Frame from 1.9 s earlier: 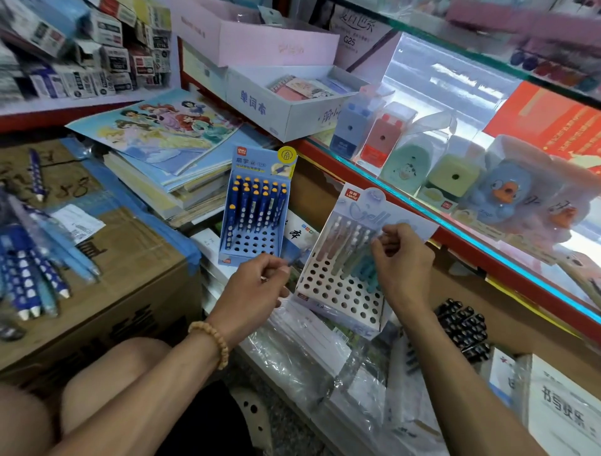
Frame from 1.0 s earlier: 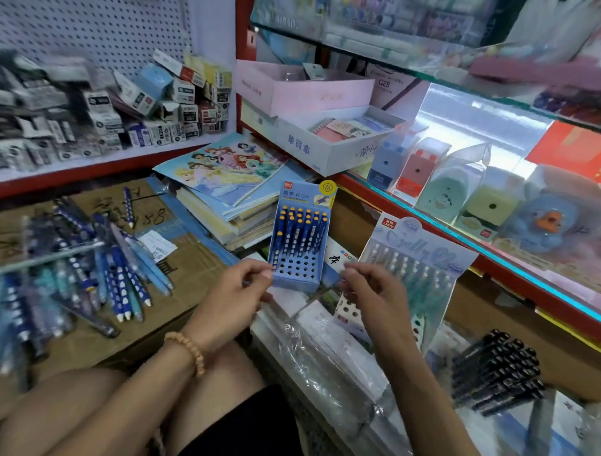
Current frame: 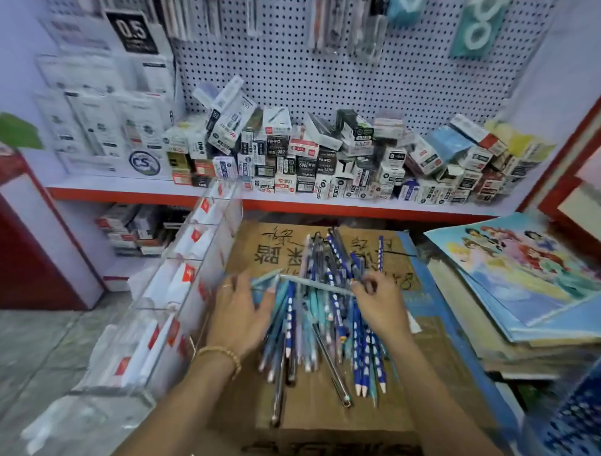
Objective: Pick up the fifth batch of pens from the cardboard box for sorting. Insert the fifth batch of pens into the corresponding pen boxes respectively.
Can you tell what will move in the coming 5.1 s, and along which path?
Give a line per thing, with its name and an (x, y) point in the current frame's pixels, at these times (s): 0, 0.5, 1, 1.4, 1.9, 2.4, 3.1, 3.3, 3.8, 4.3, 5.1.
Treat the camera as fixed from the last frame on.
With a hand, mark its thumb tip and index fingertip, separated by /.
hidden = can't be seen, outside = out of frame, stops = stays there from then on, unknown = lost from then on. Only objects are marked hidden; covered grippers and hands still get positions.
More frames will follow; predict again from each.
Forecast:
bunch of assorted pens: (274, 315) (286, 323) (283, 320) (279, 319) (276, 313) (270, 304) (307, 279) (353, 281) (345, 279) (403, 278) outside
pink gel pen: hidden hidden hidden hidden hidden hidden (421, 266) (435, 258) (460, 245) (490, 255) outside
light blue gel pen: hidden hidden hidden hidden hidden hidden hidden hidden (428, 303) (468, 356) outside
blue spotted pencil: hidden hidden hidden hidden (379, 331) (387, 328) (410, 279) (422, 265) (447, 262) (482, 300) outside
blue spotted pencil: hidden hidden hidden hidden (232, 363) (225, 391) hidden hidden hidden hidden hidden
black gel pen: (279, 390) (279, 390) (288, 397) (238, 445) hidden hidden hidden hidden hidden hidden hidden
left hand: (270, 287)/(253, 272) (308, 308)/(286, 274) (307, 322)/(272, 298) (302, 327)/(276, 306) (276, 311)/(271, 300) (274, 306)/(267, 305) (332, 295)/(320, 293) (381, 303)/(365, 297) (366, 300)/(363, 298) (463, 297)/(452, 294) outside
right hand: (353, 280)/(359, 284) (320, 290)/(353, 269) (324, 315)/(374, 274) (328, 318)/(385, 286) (352, 313)/(372, 318) (373, 309)/(370, 306) (413, 265)/(420, 262) (426, 253)/(434, 253) (443, 248)/(448, 247) (472, 254)/(455, 273) outside

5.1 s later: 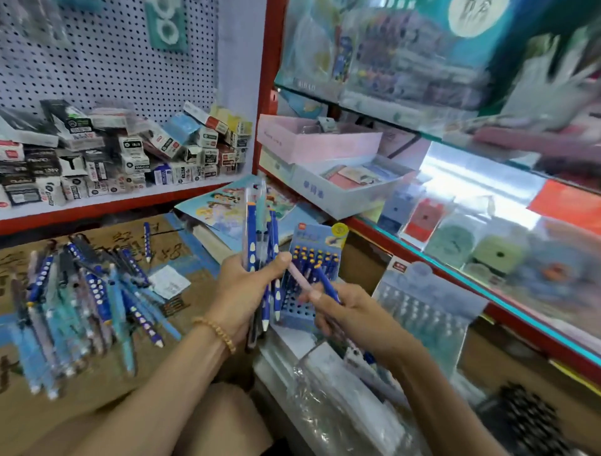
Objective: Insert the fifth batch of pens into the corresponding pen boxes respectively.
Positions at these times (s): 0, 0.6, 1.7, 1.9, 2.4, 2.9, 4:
bunch of assorted pens: (260, 263) (303, 281) (318, 286) (319, 286) (320, 290) (323, 288) (337, 308)
pink gel pen: (310, 290) (373, 283) (395, 301) (393, 301) (394, 303) (389, 308) hidden
light blue gel pen: (323, 334) (447, 384) hidden hidden hidden hidden (374, 301)
blue spotted pencil: (338, 301) (449, 344) (428, 291) (426, 289) (425, 293) (415, 293) (389, 291)
left hand: (290, 254)/(285, 259) (323, 255)/(321, 262) (343, 283)/(341, 282) (343, 287)/(342, 283) (344, 287)/(341, 285) (347, 286)/(345, 285) (365, 321)/(367, 318)
right hand: (313, 287)/(301, 305) (407, 320)/(409, 304) (402, 284)/(405, 291) (402, 282)/(404, 286) (402, 293)/(404, 298) (396, 291)/(395, 295) (401, 252)/(381, 260)

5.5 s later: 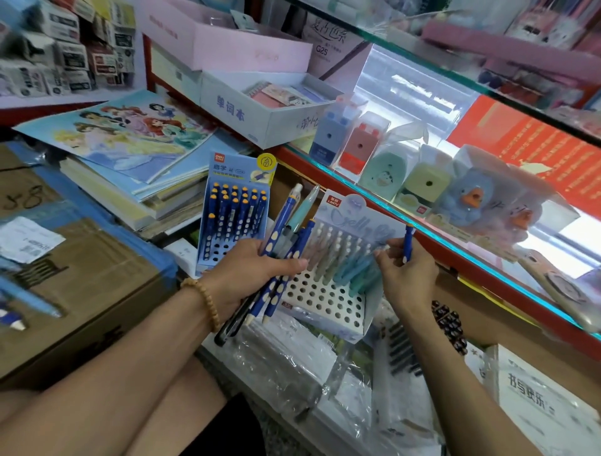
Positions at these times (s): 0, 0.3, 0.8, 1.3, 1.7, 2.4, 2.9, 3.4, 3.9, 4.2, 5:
bunch of assorted pens: (277, 256) (275, 254) (250, 242) (187, 256) (182, 257) (127, 258) (160, 260) (156, 259) (161, 251) (165, 252) (164, 260)
light blue gel pen: (368, 263) (352, 268) hidden hidden hidden hidden hidden hidden hidden hidden hidden
blue spotted pencil: (407, 256) (382, 259) (349, 260) (263, 232) (271, 208) (248, 221) (252, 217) hidden hidden hidden hidden
blue spotted pencil: hidden hidden hidden (205, 257) (200, 257) (153, 262) (185, 270) (270, 213) (265, 216) (258, 222) hidden
blue spotted pencil: hidden hidden hidden hidden (187, 283) (130, 283) (161, 286) (167, 273) (170, 271) (172, 274) (215, 231)
pale green gel pen: hidden hidden hidden hidden hidden hidden hidden hidden hidden (176, 217) (199, 226)
left hand: (308, 265)/(306, 261) (306, 262)/(305, 260) (281, 235)/(276, 242) (222, 251)/(219, 250) (215, 250)/(210, 253) (162, 247)/(161, 252) (196, 255)/(197, 254) (192, 245)/(191, 251) (194, 240)/(196, 248) (194, 243)/(192, 253) (196, 255)/(203, 264)
right hand: (379, 247)/(387, 241) (357, 256)/(359, 252) (350, 225)/(338, 241) (278, 215)/(269, 225) (276, 200)/(275, 198) (250, 216)/(260, 226) (211, 222)/(208, 243) (274, 202)/(274, 212) (268, 206)/(269, 218) (260, 218)/(263, 229) (225, 206)/(229, 219)

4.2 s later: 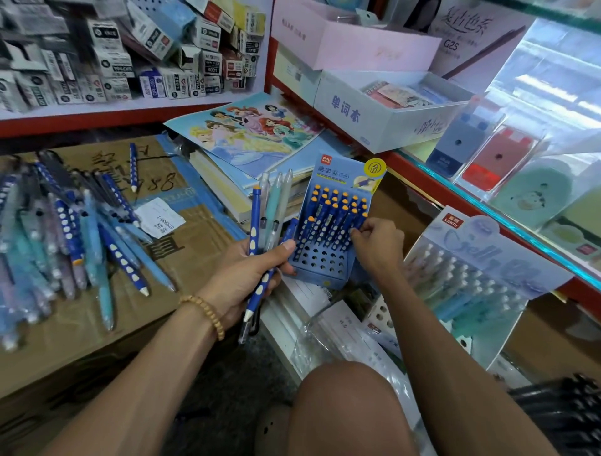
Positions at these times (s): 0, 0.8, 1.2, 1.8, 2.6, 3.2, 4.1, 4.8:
bunch of assorted pens: (266, 249) (265, 258) (254, 261) (251, 256) (264, 259) (305, 250) (310, 247) (335, 238)
blue spotted pencil: (269, 273) (315, 236) (352, 221) (305, 240) hidden hidden hidden hidden
pale green gel pen: (280, 216) (302, 228) (287, 234) (282, 232) (306, 240) (363, 266) (442, 303) hidden
black gel pen: hidden hidden (242, 319) (239, 320) (249, 327) (270, 328) (295, 319) (392, 287)
teal gel pen: hidden (280, 226) (269, 228) (263, 227) (281, 230) (329, 224) (325, 217) (353, 209)
blue spotted pencil: hidden (260, 239) (251, 246) (245, 246) (261, 249) (302, 242) (307, 236) (333, 227)
left hand: (293, 244)/(289, 254) (297, 259)/(299, 269) (286, 256)/(284, 264) (283, 253)/(276, 263) (294, 258)/(290, 264) (334, 261)/(328, 268) (334, 238)/(333, 259) (364, 237)/(372, 251)
right hand: (355, 227)/(357, 239) (330, 211)/(332, 226) (365, 209)/(364, 214) (312, 221)/(313, 227) (317, 225)/(311, 229) (354, 272)/(354, 252) (446, 299)/(439, 314) (450, 295)/(420, 310)

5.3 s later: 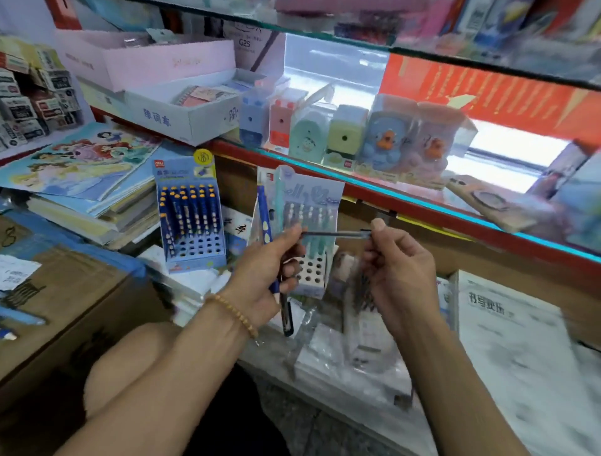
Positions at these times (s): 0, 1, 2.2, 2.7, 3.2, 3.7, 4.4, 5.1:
bunch of assorted pens: (274, 240) (301, 292) (300, 294) (303, 295) (316, 293) (295, 285) (263, 260) (259, 269)
black gel pen: (338, 234) (384, 301) hidden hidden hidden hidden hidden hidden
black gel pen: (285, 301) (324, 338) (434, 298) (407, 299) (388, 299) hidden hidden hidden
teal gel pen: (280, 207) (304, 257) (313, 275) (323, 281) (333, 290) (328, 276) (318, 249) (330, 234)
pink gel pen: hidden (297, 261) (308, 271) (313, 277) (325, 278) (305, 271) (267, 246) (267, 261)
blue spotted pencil: (267, 230) (289, 287) (291, 301) (293, 304) (305, 300) (288, 295) (257, 266) (253, 277)
left hand: (300, 227)/(309, 236) (314, 271)/(326, 290) (308, 280)/(319, 297) (312, 288)/(320, 296) (324, 291)/(331, 295) (302, 285)/(318, 297) (277, 258)/(281, 267) (265, 261)/(278, 264)
right hand: (372, 223)/(369, 235) (383, 286)/(383, 291) (455, 280)/(450, 289) (420, 281)/(417, 285) (386, 285)/(396, 295) (334, 258)/(331, 264) (339, 235)/(335, 238) (335, 221)/(339, 229)

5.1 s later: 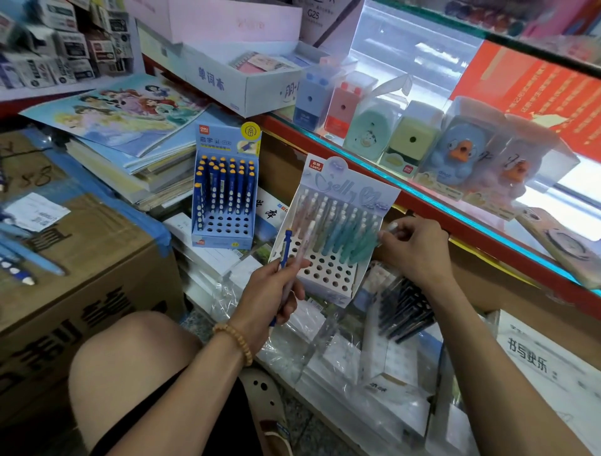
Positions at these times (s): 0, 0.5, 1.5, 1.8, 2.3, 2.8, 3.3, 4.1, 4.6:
pink gel pen: (300, 259) (302, 254) (198, 193) (296, 196) (303, 209) (299, 217) hidden hidden hidden
blue spotted pencil: (282, 273) (282, 270) (140, 232) (148, 253) (198, 274) (207, 278) (202, 277) (60, 318) (76, 390)
left hand: (298, 259)/(311, 264) (299, 260)/(310, 268) (159, 228)/(183, 235) (147, 244)/(183, 261) (196, 256)/(220, 261) (208, 261)/(231, 265) (205, 269)/(221, 260) (22, 441)/(27, 433) outside
right hand: (380, 230)/(383, 240) (368, 238)/(373, 238) (205, 163)/(215, 161) (306, 154)/(311, 155) (310, 193)/(313, 182) (310, 201)/(303, 202) (271, 187)/(269, 189) (80, 286)/(67, 294) (91, 360)/(82, 361)

